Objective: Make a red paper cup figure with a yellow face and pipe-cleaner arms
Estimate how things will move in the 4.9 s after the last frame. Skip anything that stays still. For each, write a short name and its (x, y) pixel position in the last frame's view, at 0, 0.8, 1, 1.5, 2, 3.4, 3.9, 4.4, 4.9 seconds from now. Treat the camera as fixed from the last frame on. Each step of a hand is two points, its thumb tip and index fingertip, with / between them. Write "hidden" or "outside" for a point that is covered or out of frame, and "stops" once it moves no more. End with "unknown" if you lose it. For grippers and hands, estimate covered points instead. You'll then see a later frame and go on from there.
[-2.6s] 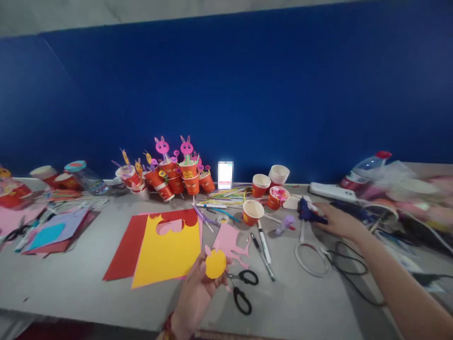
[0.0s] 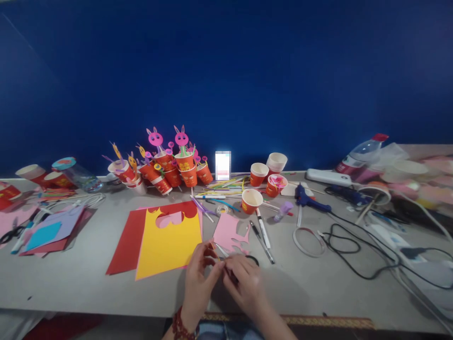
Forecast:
yellow paper face with pink ears: (220, 259) (222, 251) (222, 252) (221, 253) (220, 254) (202, 217) (202, 224) (209, 220) (224, 217)
left hand: (221, 259)/(215, 244) (214, 252)/(213, 251) (213, 254)/(212, 252) (215, 257)/(212, 249) (223, 261)/(214, 244) (209, 216)/(202, 212) (210, 225)/(202, 218) (216, 221)/(210, 214) (231, 218)/(222, 212)
right hand: (227, 267)/(224, 275) (234, 255)/(233, 264) (233, 255)/(232, 265) (233, 259)/(232, 268) (230, 268)/(227, 273) (242, 262)/(237, 266) (241, 262)/(237, 266) (243, 260)/(246, 276) (242, 260)/(245, 275)

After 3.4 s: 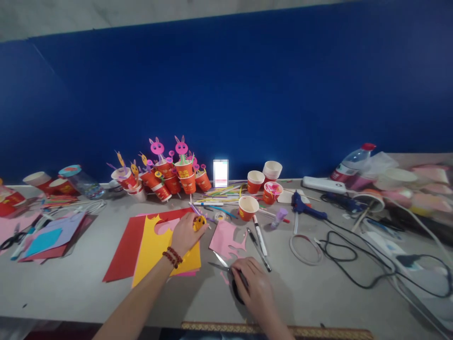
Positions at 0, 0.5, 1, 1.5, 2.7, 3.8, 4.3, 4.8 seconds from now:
yellow paper face with pink ears: (199, 223) (199, 231) (206, 226) (220, 224) stops
left hand: (206, 223)/(200, 219) (207, 232)/(199, 225) (213, 227)/(207, 220) (228, 224)/(219, 218) (223, 223)/(213, 214) (225, 193)/(224, 187) unknown
right hand: (237, 269)/(233, 274) (236, 269)/(233, 273) (238, 267)/(242, 283) (237, 267)/(241, 283) (236, 268)/(237, 279) (236, 267)/(236, 277) stops

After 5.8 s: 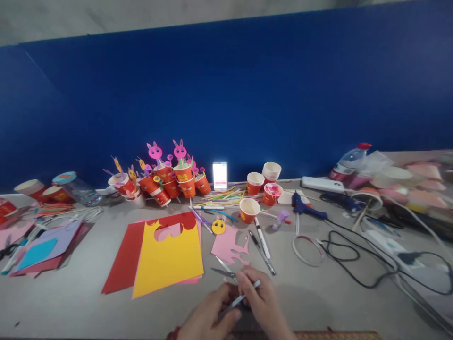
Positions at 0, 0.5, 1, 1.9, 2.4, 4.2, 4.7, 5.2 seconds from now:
yellow paper face with pink ears: (219, 227) (219, 227) (219, 227) (219, 227) (219, 227) (219, 227) (217, 229) (222, 239)
light blue straw: (239, 299) (214, 286) (216, 286) (199, 267) (228, 190) (232, 200) stops
bunch of purple and white straws: (202, 221) (202, 221) (202, 221) (202, 221) (202, 227) (193, 258) (206, 265) (200, 266)
left hand: (241, 312)/(241, 303) (218, 266)/(215, 286) (220, 264)/(220, 285) (202, 249)/(208, 261) (197, 220)/(202, 217) (201, 241)/(205, 241) (216, 251)/(218, 252) (210, 248)/(213, 252)
right hand: (241, 270)/(245, 295) (252, 231)/(248, 237) (201, 216)/(202, 211) (192, 222)/(200, 227) (227, 178)/(228, 174) (219, 255)/(220, 257) (225, 234)/(225, 229) (233, 239)/(230, 240)

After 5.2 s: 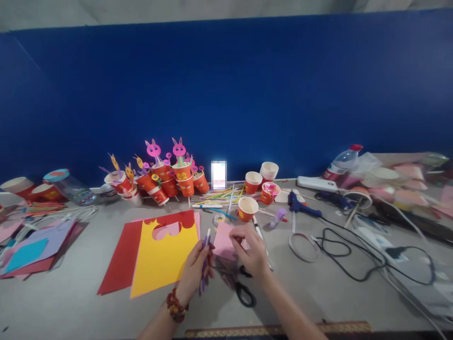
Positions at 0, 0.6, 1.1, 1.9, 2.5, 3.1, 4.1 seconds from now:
yellow paper face with pink ears: (222, 236) (232, 253) (236, 249) (232, 257) (227, 259) (216, 270) (204, 253)
bunch of purple and white straws: (206, 262) (209, 271) (206, 273) (212, 274) (208, 273) (215, 291) (190, 277)
left hand: (210, 245)/(213, 249) (213, 255)/(212, 254) (214, 257)/(210, 259) (224, 258)/(219, 262) (218, 256)/(216, 257) (222, 269)/(217, 273) (202, 259)/(202, 270)
right hand: (233, 236)/(230, 237) (246, 259)/(242, 261) (245, 253)/(245, 253) (241, 258)/(243, 263) (242, 270)/(237, 272) (230, 264)/(226, 265) (255, 251)/(252, 255)

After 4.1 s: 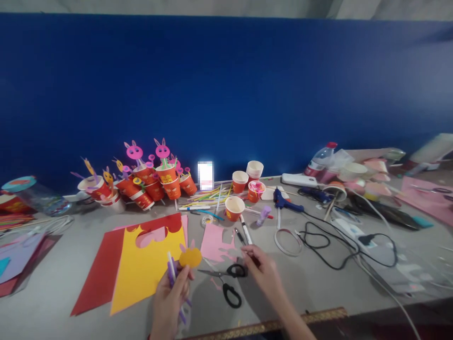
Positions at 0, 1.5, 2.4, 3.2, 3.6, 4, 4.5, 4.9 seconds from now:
yellow paper face with pink ears: (190, 258) (203, 257) (199, 261) (198, 263) (188, 261) (194, 259) (199, 303) (220, 317)
bunch of purple and white straws: (176, 285) (191, 281) (184, 287) (182, 288) (185, 289) (184, 291) (181, 307) (190, 323)
large white tape roll: (288, 242) (214, 285) (208, 286) (212, 283) (208, 279) (210, 281) (218, 281) (211, 275)
left hand: (188, 265)/(189, 276) (202, 256)/(201, 263) (191, 263)/(188, 261) (192, 263)/(192, 262) (191, 259)/(191, 264) (193, 262)/(196, 270) (193, 290)/(200, 297) (201, 313)/(206, 312)
right hand: (241, 251)/(240, 255) (224, 294)/(224, 287) (211, 299)/(218, 309) (216, 290)/(224, 296) (221, 293)/(223, 291) (223, 287)/(227, 292) (231, 271)/(224, 272) (233, 271)/(229, 263)

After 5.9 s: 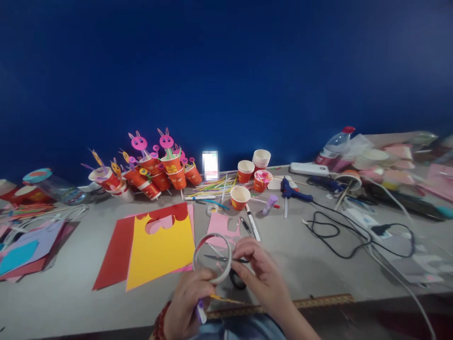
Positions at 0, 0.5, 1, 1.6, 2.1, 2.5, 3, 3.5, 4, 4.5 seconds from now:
yellow paper face with pink ears: (224, 299) (222, 293) (225, 290) (227, 286) (227, 287) (229, 289) (210, 278) (225, 262) (225, 259) (219, 258)
bunch of purple and white straws: (200, 310) (201, 304) (206, 304) (207, 299) (206, 301) (201, 300) (184, 281) (204, 275) (203, 275) (201, 277)
large white tape roll: (213, 259) (213, 256) (212, 254) (213, 251) (211, 252) (211, 257) (211, 254) (261, 252) (284, 238) (284, 238)
left hand: (205, 297)/(216, 293) (205, 292)/(216, 290) (207, 291)/(217, 289) (207, 286)/(216, 286) (208, 287)/(216, 286) (209, 289)/(217, 288) (198, 277)/(202, 279) (217, 259)/(218, 256) (213, 255)/(212, 258) (210, 256)/(212, 259)
right hand: (235, 260)/(236, 261) (237, 268)/(240, 261) (227, 273)/(229, 276) (229, 270)/(229, 267) (229, 270)/(228, 276) (231, 266)/(232, 274) (269, 235)/(265, 231) (272, 263)/(270, 234) (263, 255)/(258, 248) (237, 275)/(223, 248)

